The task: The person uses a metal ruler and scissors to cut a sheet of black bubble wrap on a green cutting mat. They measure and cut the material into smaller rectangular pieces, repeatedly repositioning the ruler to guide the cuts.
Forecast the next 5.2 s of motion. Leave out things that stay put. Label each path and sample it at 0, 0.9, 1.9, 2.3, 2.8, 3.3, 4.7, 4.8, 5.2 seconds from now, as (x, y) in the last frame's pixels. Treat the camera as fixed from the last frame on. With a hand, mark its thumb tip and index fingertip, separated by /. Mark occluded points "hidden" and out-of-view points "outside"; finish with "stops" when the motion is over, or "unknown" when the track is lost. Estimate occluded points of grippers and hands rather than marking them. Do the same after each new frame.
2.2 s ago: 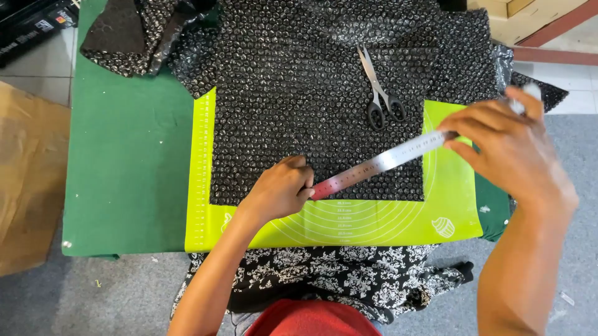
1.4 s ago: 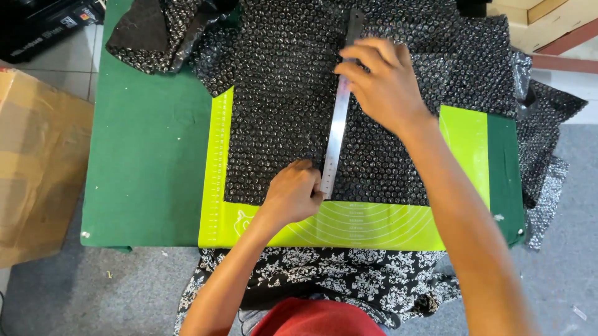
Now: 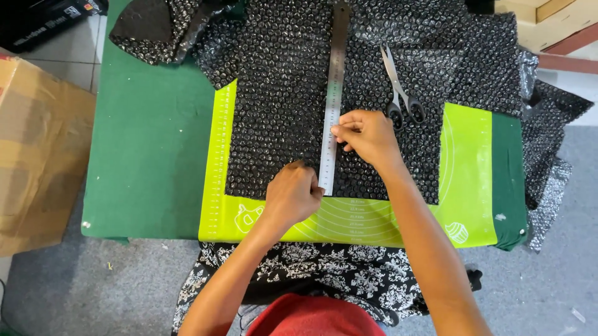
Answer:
metal ruler: (334, 97) (332, 102) (330, 102) (330, 101) (333, 103) (332, 103) (333, 103) (333, 103) (331, 109)
left hand: (317, 195)/(312, 194) (315, 195)/(311, 193) (320, 196)/(313, 131) (320, 196)/(324, 128) (321, 198)/(326, 138) (318, 195)/(325, 141) (320, 193)/(325, 138) (321, 195)/(326, 138) (321, 201)/(324, 143)
right hand: (334, 132)/(336, 124) (336, 133)/(340, 124) (327, 134)/(337, 110) (334, 105)/(343, 94) (340, 106)/(347, 95) (421, 75)/(428, 74) (406, 111)/(421, 89) (405, 114)/(415, 100) (392, 121)/(410, 99)

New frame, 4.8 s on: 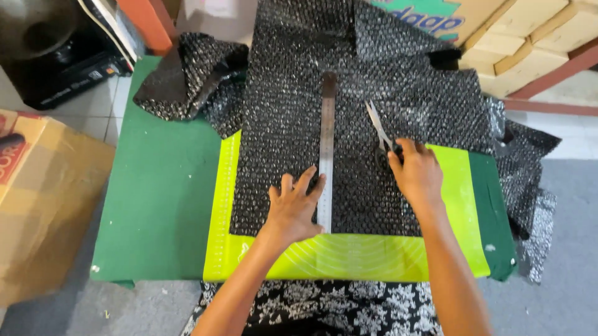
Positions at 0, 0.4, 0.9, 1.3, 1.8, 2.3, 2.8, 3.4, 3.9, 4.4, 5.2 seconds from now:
black-handled scissors: (383, 137) (382, 140) (380, 195) (372, 216) (367, 145) (349, 130) (369, 169) (366, 172) (373, 186) (394, 200) (360, 295)
left hand: (320, 232)/(322, 179) (319, 237)/(321, 184) (318, 236)/(327, 191) (317, 234)/(323, 201) (323, 239)/(324, 207) (324, 237)/(325, 206) (323, 236)/(324, 208) (325, 234)/(324, 207) (328, 235)/(329, 220) (359, 230)/(357, 225) (366, 221)/(361, 220)
right hand: (391, 156)/(398, 144) (380, 162)/(394, 142) (387, 214)/(384, 212) (373, 241)/(364, 226) (350, 165)/(359, 152) (337, 143)/(344, 136) (364, 182)/(364, 174) (360, 185)/(361, 175) (376, 194)/(363, 190) (400, 208)/(378, 203) (360, 314)/(351, 308)

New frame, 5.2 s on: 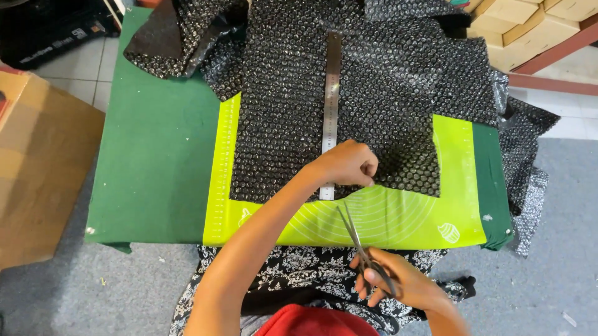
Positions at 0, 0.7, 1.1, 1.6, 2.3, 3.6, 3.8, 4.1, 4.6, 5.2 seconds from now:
metal ruler: (331, 113) (331, 113) (330, 112) (331, 114) (332, 113) (338, 81) stops
black-handled scissors: (363, 254) (347, 243) (347, 240) (349, 241) (362, 240) (465, 14) (467, 7) (471, 9) (444, 128) (448, 135)
large black bubble wrap sheet: (339, 96) (334, 99) (334, 98) (338, 99) (338, 98) (351, 65) (353, 61) (352, 62) (350, 64) (351, 69)
crumpled black bubble wrap scrap: (180, 35) (180, 35) (180, 35) (180, 35) (180, 35) (180, 35) (180, 35) (180, 35) (201, 33) (201, 23)
small black bubble wrap piece: (222, 69) (222, 69) (222, 69) (222, 69) (222, 69) (222, 69) (222, 69) (222, 69) (211, 82) (220, 75)
left hand: (369, 184)/(364, 182) (337, 179)/(334, 179) (318, 203)/(321, 204) (324, 202)/(324, 200) (323, 198)/(324, 198) outside outside outside (271, 110)/(236, 89) (261, 130)/(245, 109)
right hand: (361, 272)/(352, 268) (337, 260)/(337, 262) (340, 259)/(337, 259) (343, 256)/(336, 257) (358, 258)/(350, 261) (439, 30)/(456, 19) (441, 22)/(459, 13) (443, 25)/(462, 21) (428, 146)/(447, 137) (436, 156)/(445, 146)

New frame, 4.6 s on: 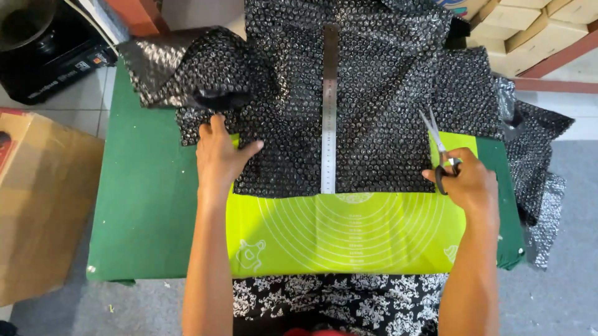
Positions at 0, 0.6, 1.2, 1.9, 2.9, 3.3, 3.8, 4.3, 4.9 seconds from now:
black-handled scissors: (442, 152) (446, 159) (392, 126) (361, 127) (363, 130) (363, 129) (363, 129) (363, 128) (356, 177)
left hand: (260, 144)/(225, 126) (252, 165)/(235, 145) (328, 195)/(328, 155) (329, 196)/(328, 158) (325, 129)/(324, 122) (325, 131)/(326, 123) (327, 132)/(328, 123) (328, 131)/(324, 126) (326, 192)/(323, 199)
right hand: (425, 173)/(445, 161) (434, 183)/(444, 170) (370, 150)/(386, 134) (352, 148)/(365, 136) (354, 149)/(366, 135) (353, 150)/(367, 134) (349, 151)/(367, 135) (351, 149)/(367, 134) (361, 201)/(363, 176)

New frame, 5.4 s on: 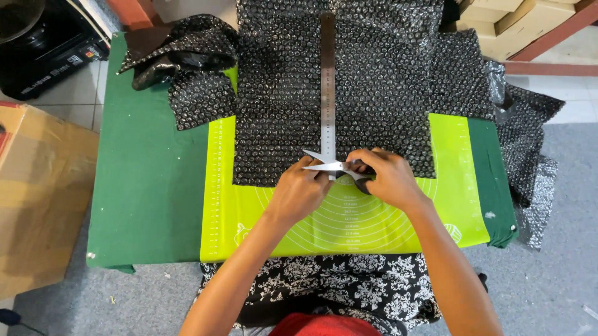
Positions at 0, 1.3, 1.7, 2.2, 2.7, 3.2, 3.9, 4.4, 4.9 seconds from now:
black-handled scissors: (341, 168) (373, 224) (355, 217) (345, 210) (340, 207) (339, 206) (339, 205) (337, 202) (336, 201)
left hand: (330, 177)/(325, 177) (320, 173)/(330, 172) (319, 174)/(329, 172) stops
right hand: (356, 180)/(350, 159) (373, 235)/(361, 242) (354, 227)/(345, 238) (342, 218)/(331, 229) (332, 214)/(327, 225) (328, 211)/(327, 222) (326, 211)/(329, 217) stops

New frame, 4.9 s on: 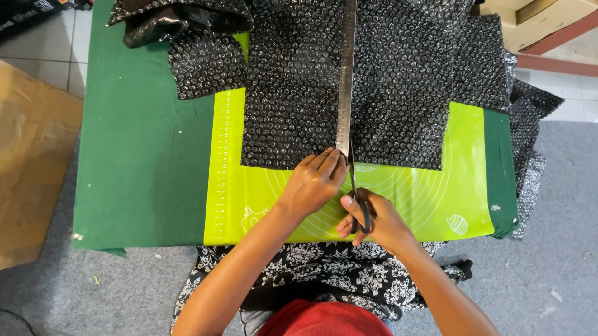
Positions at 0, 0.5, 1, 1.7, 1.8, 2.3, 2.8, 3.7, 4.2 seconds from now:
black-handled scissors: (354, 189) (354, 188) (355, 187) (365, 194) (368, 193) (369, 194) (368, 194) (363, 182) (366, 180)
left hand: (340, 163)/(343, 159) (340, 162)/(343, 159) (340, 162)/(345, 158) (332, 154)/(334, 152) (331, 150)/(334, 149) (337, 154)/(344, 155) (354, 160)/(355, 158) (369, 162)/(361, 159) (372, 167)/(362, 157)
right hand: (342, 197)/(341, 209) (341, 197)/(340, 210) (343, 197)/(341, 208) (369, 202)/(347, 214) (370, 201)/(348, 213) (372, 201)/(350, 214) (362, 203)/(349, 206) (365, 199)/(348, 199) (366, 195)/(351, 198)

